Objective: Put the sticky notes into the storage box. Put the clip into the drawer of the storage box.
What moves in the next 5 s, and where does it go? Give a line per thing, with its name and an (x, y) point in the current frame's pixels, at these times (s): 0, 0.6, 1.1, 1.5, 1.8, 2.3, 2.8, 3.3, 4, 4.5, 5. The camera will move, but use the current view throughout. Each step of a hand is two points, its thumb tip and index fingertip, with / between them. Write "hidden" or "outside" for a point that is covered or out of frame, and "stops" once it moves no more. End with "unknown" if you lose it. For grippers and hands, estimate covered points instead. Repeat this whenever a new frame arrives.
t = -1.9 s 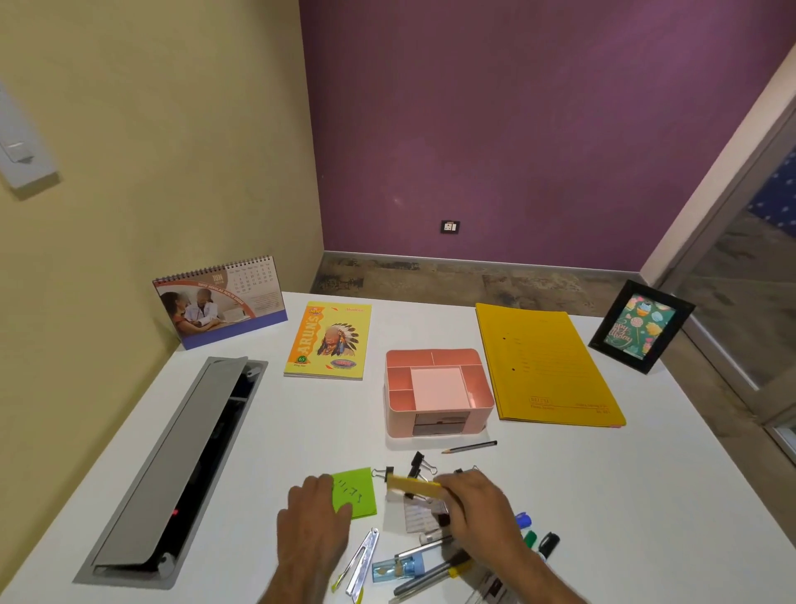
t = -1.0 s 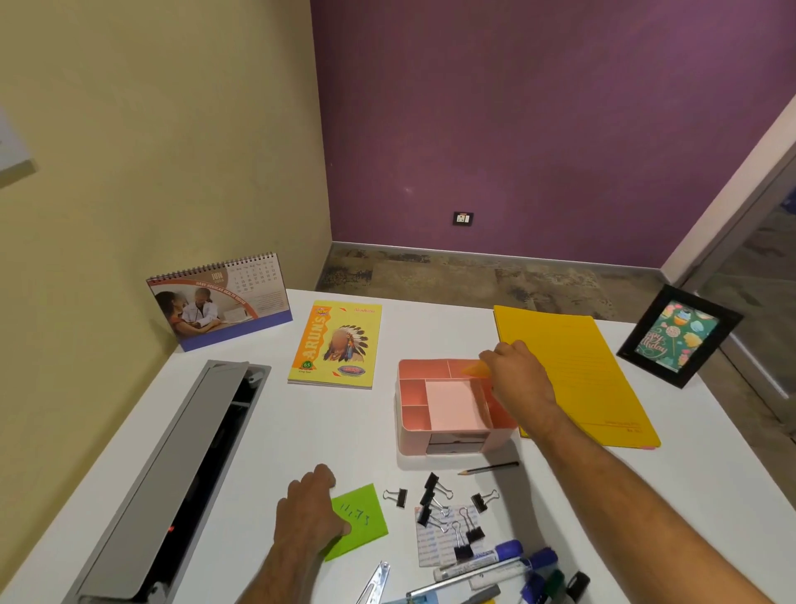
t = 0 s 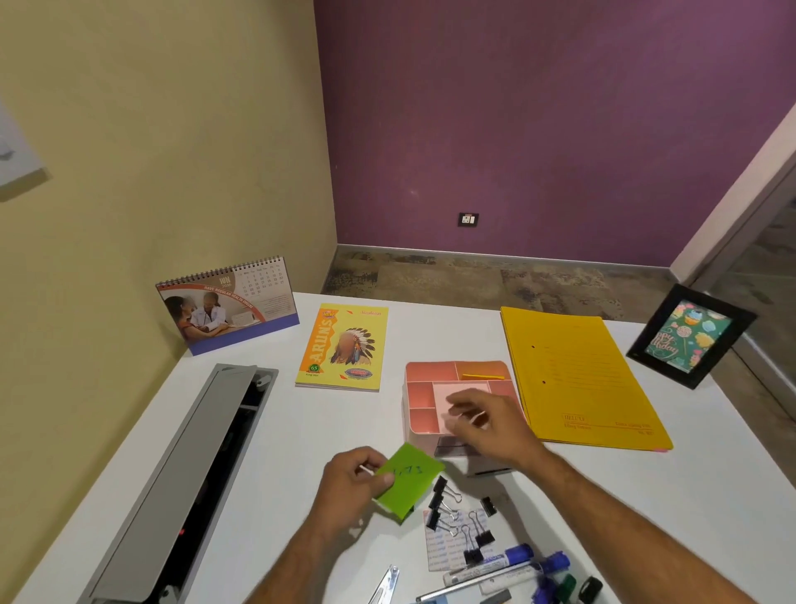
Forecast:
green sticky note pad: (407, 479) (479, 413) (486, 366) (474, 368) (484, 372) stops
orange sticky note pad with printed backing: (456, 540) (456, 540) (456, 540) (456, 540) (452, 525) (453, 467) (471, 413) (488, 359) (475, 369) stops
left hand: (391, 483)/(388, 479) (446, 538)/(428, 492) (445, 559)/(424, 505) (422, 532)/(428, 514) (427, 506)/(437, 501) (424, 470)/(438, 463) (398, 458)/(393, 447) (371, 508)/(354, 481) (376, 509)/(354, 481) (374, 509)/(351, 480) (375, 506)/(354, 470)
right hand: (446, 428)/(444, 404) (489, 405)/(484, 399) (506, 369)/(490, 354) (503, 392)/(486, 364) (500, 393)/(497, 368) (473, 462)/(482, 410) (498, 410)/(490, 398) (501, 359)/(492, 342) (496, 385)/(479, 372) (478, 398)/(464, 376) (470, 448)/(464, 464)

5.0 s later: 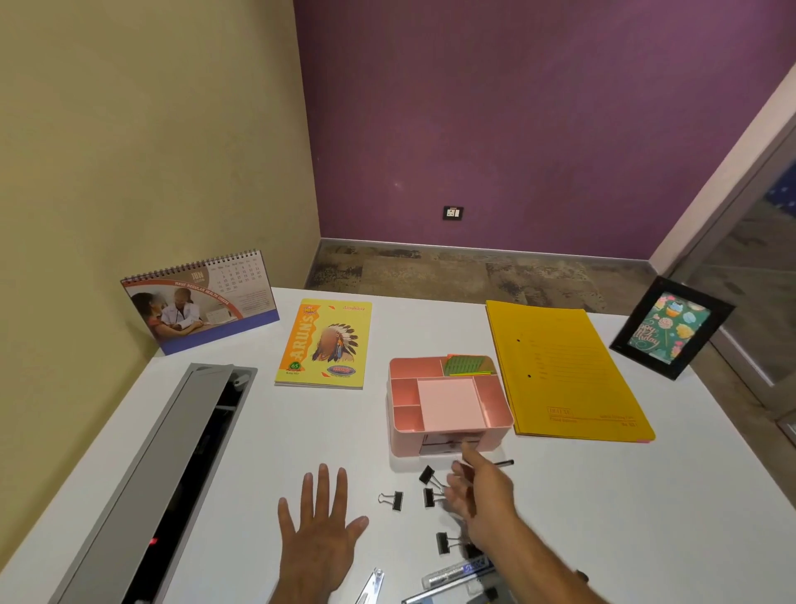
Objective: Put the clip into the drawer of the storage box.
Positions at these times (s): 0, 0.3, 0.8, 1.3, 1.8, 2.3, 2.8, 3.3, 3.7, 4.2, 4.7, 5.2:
black binder clip: (396, 501) (396, 501) (396, 501) (396, 501) (396, 501) (396, 501) (391, 520) (438, 496) (464, 441) (466, 455) stops
black binder clip: (428, 476) (428, 476) (428, 476) (428, 476) (428, 476) (428, 476) hidden hidden hidden (431, 510) (448, 483) (460, 449)
black binder clip: (430, 497) (430, 497) (430, 497) (430, 497) (430, 497) (430, 497) (430, 497) (430, 497) (430, 497) (430, 497) (434, 515) (436, 529)
left hand: (358, 508)/(337, 471) (358, 504)/(336, 465) (359, 504)/(338, 468) (361, 505)/(338, 470) (361, 506)/(342, 492) (388, 521)/(390, 472) (393, 552)/(390, 536) (431, 500)/(449, 483) (414, 519)/(442, 483) (420, 511)/(421, 500) (454, 490)/(447, 462) (435, 533)/(432, 516)
right hand: (456, 446)/(450, 463) (452, 428)/(437, 442) (444, 426)/(425, 433) (440, 427)/(420, 438) (433, 472)/(427, 478) (409, 532)/(424, 502) (424, 526)/(421, 497) (428, 495)/(431, 477) (453, 441)/(447, 432) (460, 452)/(455, 441) (456, 473)/(454, 463) (453, 445)/(445, 440)

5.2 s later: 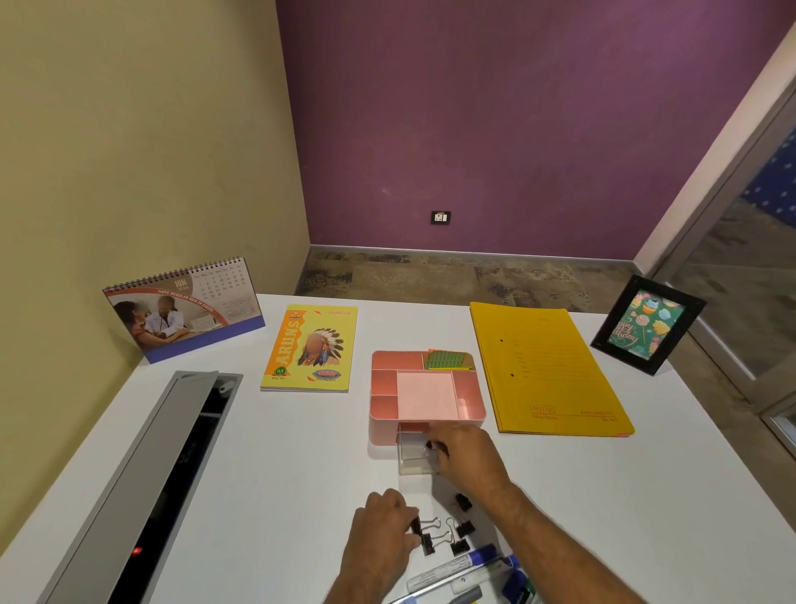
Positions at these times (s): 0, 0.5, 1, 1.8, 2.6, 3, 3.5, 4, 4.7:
black binder clip: (417, 526) (413, 515) (429, 475) (414, 434) stops
black binder clip: (428, 544) (428, 544) (428, 544) (421, 535) (444, 480) (441, 437) stops
black binder clip: (463, 502) (463, 502) (463, 502) (463, 502) (463, 502) (463, 502) (463, 502) (465, 496) (465, 479)
black binder clip: (465, 529) (465, 529) (465, 529) (465, 529) (465, 529) (465, 529) (465, 529) (451, 538) (448, 535)
black binder clip: (459, 547) (459, 547) (459, 547) (459, 547) (459, 547) (459, 547) hidden hidden (426, 534)
left hand: (418, 531)/(416, 515) (406, 520)/(414, 517) (434, 493)/(422, 473) (421, 539)/(428, 516) (454, 500)/(441, 473) (462, 544)/(463, 518) (453, 538)/(461, 533) (438, 536)/(439, 529) (435, 532)/(419, 521)
right hand: (434, 443)/(427, 439) (456, 448)/(448, 435) (440, 475)/(433, 463) (439, 434)/(431, 422) (456, 474)/(451, 465) (460, 453)/(453, 452) (432, 435)/(434, 439) (464, 503)/(461, 479) (463, 486)/(461, 479)

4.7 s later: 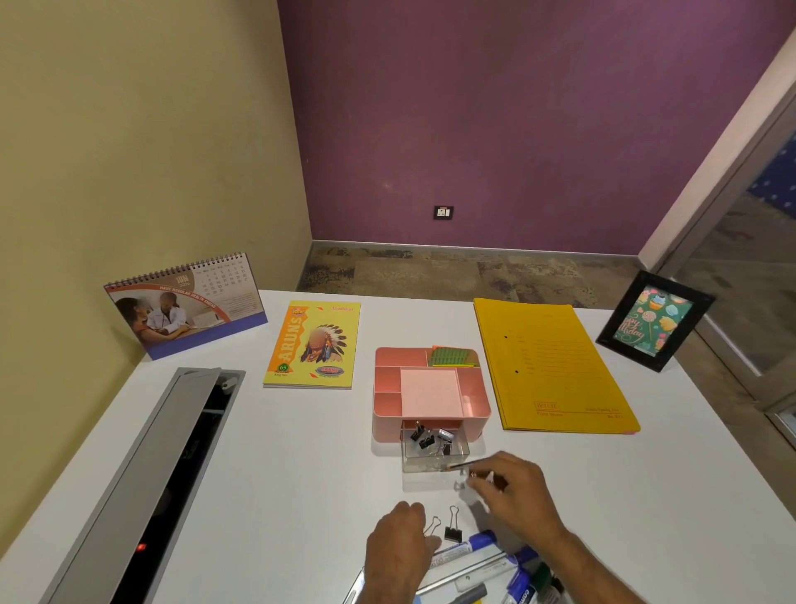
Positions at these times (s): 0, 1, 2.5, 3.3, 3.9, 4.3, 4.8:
black binder clip: (470, 477) (420, 437) (418, 434) hidden hidden hidden hidden
black binder clip: (453, 533) (453, 533) (453, 533) (455, 519) (440, 510) (445, 474) (425, 443)
black binder clip: (430, 532) (422, 522) (425, 489) (438, 435) (442, 434) hidden hidden
left hand: (439, 530)/(423, 519) (429, 534)/(430, 528) (439, 497)/(431, 484) (457, 529)/(464, 528) (425, 522)/(443, 519) (435, 494)/(442, 489) (402, 476)/(400, 462)
right hand: (468, 484)/(466, 477) (431, 438)/(421, 428) (429, 453)/(423, 449) (451, 446)/(438, 443) (479, 453)/(464, 443) (454, 474)/(449, 459) (433, 448)/(431, 437)

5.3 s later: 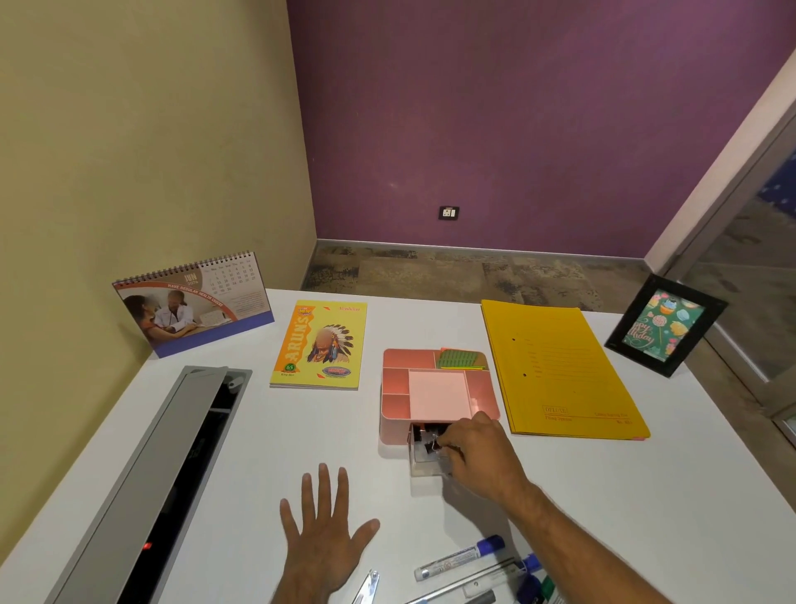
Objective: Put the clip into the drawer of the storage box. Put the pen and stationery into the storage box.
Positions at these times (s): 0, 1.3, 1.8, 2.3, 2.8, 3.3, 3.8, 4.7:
clear plastic drawer: (433, 453) (433, 431) (442, 427) stops
short black pencil: (486, 462) (486, 462) (469, 482) (428, 485) (425, 381) (432, 340) hidden hidden
blue-capped marker with silver barrel: (460, 558) (460, 558) (460, 558) (460, 558) (460, 558) (458, 554) (448, 516) (448, 487)
blue-capped marker with white barrel: (501, 577) (501, 577) (501, 577) (501, 577) (496, 574) (489, 570) (477, 540) (482, 470)
slim clear pen: (460, 582) (460, 582) (460, 582) (460, 582) (460, 582) (446, 555) (436, 536) (455, 475)
left hand: (372, 517)/(341, 473) (374, 517)/(342, 476) (376, 521)/(346, 482) (433, 486)/(430, 472) (410, 363)/(408, 358) (410, 341)/(407, 335) (416, 360)/(407, 342) (460, 478)/(455, 463)
right hand: (451, 444)/(436, 436) (443, 462)/(430, 445) (479, 498)/(476, 486) (439, 478)/(431, 474) (459, 546)/(451, 534) (486, 570)/(485, 562) (481, 549)/(478, 533) (467, 485)/(466, 472)

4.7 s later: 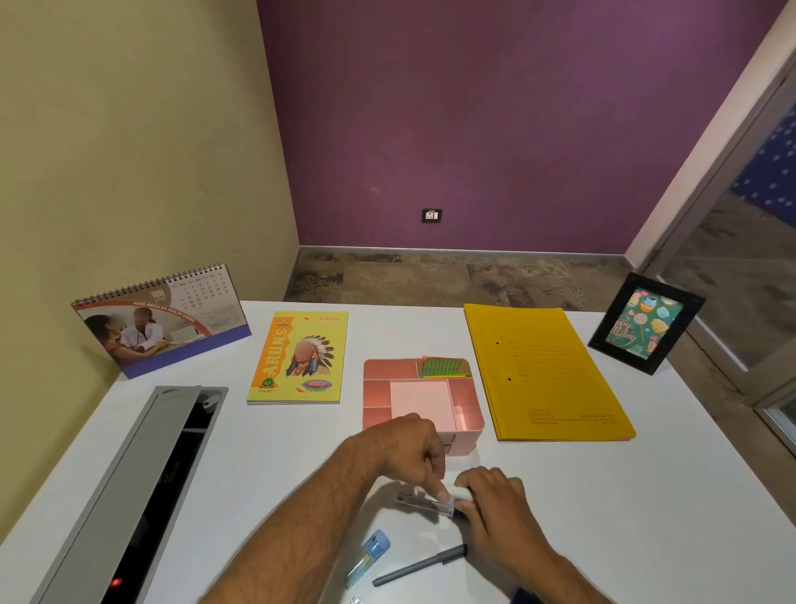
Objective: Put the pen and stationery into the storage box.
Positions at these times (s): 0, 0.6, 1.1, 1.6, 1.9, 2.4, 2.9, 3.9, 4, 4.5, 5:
blue-capped marker with white barrel: (461, 493) (463, 480) (477, 472) (467, 443) stops
slim clear pen: (438, 493) (420, 375) (380, 314) (374, 351) (370, 348) (396, 359) (421, 370) (421, 370) (421, 370) (421, 370) hidden
gray pen: (420, 565) (420, 565) (420, 565) (415, 562) (421, 557) (437, 438) (438, 400) (375, 348) (378, 353) (414, 366) (414, 366)
pen with yellow cap: hidden hidden hidden hidden hidden hidden hidden hidden (436, 596) (449, 480) (469, 401)
left hand: (444, 495)/(439, 479) (399, 377)/(399, 374) (374, 336)/(375, 324) (385, 351)/(383, 347) (379, 353)/(377, 356) (387, 359)/(368, 354) (430, 403)/(431, 395) (380, 355)/(378, 354) (381, 357)/(379, 357) (380, 371)/(383, 353) (452, 408)/(456, 391)
right hand: (453, 501)/(451, 487) (462, 491)/(459, 468) (456, 512)/(452, 499) (444, 575)/(446, 565) (447, 566)/(451, 564) (459, 457)/(454, 447) (446, 405)/(451, 390) (460, 594)/(463, 592) (446, 588)/(454, 582) (457, 476)/(453, 478) (448, 399)/(470, 378)

